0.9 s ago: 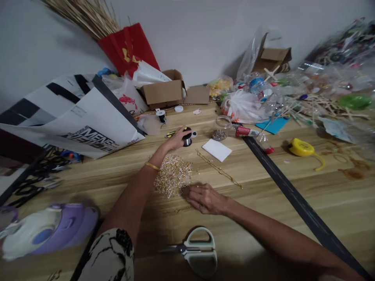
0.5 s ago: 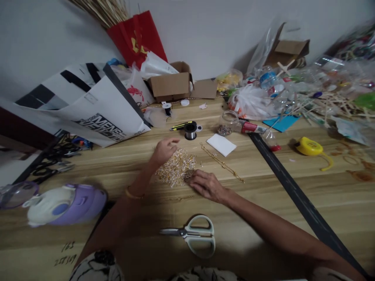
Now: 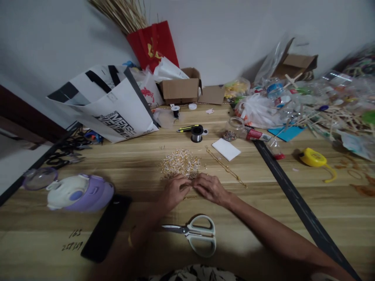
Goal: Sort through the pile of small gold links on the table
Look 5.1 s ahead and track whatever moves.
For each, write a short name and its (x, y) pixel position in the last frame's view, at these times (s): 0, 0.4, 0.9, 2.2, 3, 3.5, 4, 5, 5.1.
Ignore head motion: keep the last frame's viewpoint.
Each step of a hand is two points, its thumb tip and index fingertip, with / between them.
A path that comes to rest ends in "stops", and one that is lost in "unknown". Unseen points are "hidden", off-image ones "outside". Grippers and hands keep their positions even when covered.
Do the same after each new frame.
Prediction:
left hand: (190, 186)/(192, 187) (188, 187)/(190, 192) (188, 187)/(190, 191) (185, 184)/(186, 187) (173, 171)/(174, 173) (175, 174)/(177, 176) (175, 177)/(175, 180) (176, 175)/(177, 175) (178, 175)/(178, 177)
right hand: (195, 187)/(193, 187) (194, 189)/(194, 188) (196, 189)/(193, 187) (213, 165)/(213, 167) (202, 177)/(201, 179) (198, 182)/(195, 182) stops

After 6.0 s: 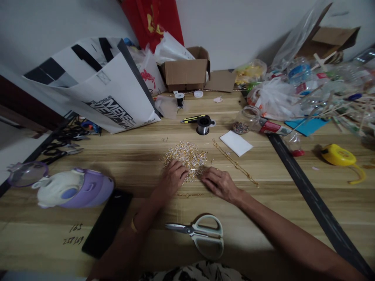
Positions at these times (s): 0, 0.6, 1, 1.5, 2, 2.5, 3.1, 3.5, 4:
left hand: (188, 172)/(189, 175) (180, 166)/(182, 168) (179, 164)/(180, 164) (173, 160)/(175, 162) (172, 157)/(175, 154) (172, 154)/(175, 152) (173, 156)/(174, 152) (171, 153)/(171, 153) (172, 158)/(173, 158)

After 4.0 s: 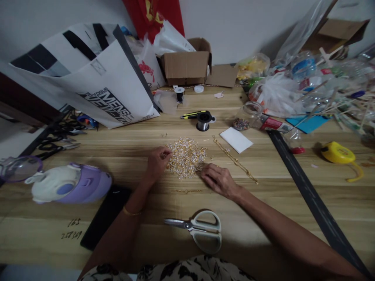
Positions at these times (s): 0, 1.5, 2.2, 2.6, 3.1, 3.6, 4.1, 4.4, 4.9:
left hand: (171, 154)/(172, 154) (187, 165)/(189, 166) (183, 160)/(183, 163) (183, 159)/(182, 162) (183, 160)/(183, 163) (183, 161)/(183, 164) (179, 162)/(179, 166) (180, 164)/(180, 167) (185, 165)/(186, 167)
right hand: (203, 177)/(200, 176) (204, 176)/(203, 176) (204, 176)/(203, 176) (204, 175)/(203, 176) (204, 175)/(203, 176) (204, 175)/(203, 176) (207, 172)/(205, 174) stops

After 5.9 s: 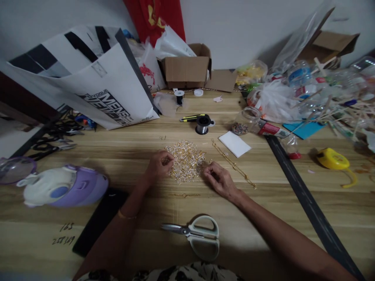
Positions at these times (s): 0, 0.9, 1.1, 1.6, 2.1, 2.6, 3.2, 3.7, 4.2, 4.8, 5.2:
left hand: (173, 161)/(172, 162) (170, 158)/(168, 158) (170, 159)/(169, 154) (170, 158)/(170, 156) (167, 160)/(168, 157) (167, 160)/(167, 161) (187, 167)/(186, 170) (185, 166)/(186, 169) (182, 165)/(183, 167) stops
right hand: (206, 174)/(206, 177) (206, 175)/(206, 178) (206, 175)/(206, 178) (205, 175)/(205, 177) (206, 175)/(205, 178) (206, 174)/(205, 177) (206, 175)/(205, 177) (208, 171)/(208, 174) (218, 160)/(218, 163) (224, 156)/(224, 160) (225, 156)/(226, 161)

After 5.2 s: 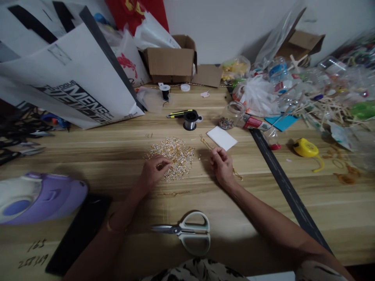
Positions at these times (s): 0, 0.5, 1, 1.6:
right hand: (213, 152)/(214, 156) (194, 182)/(192, 182) (190, 191)/(189, 192) (188, 193)/(189, 193)

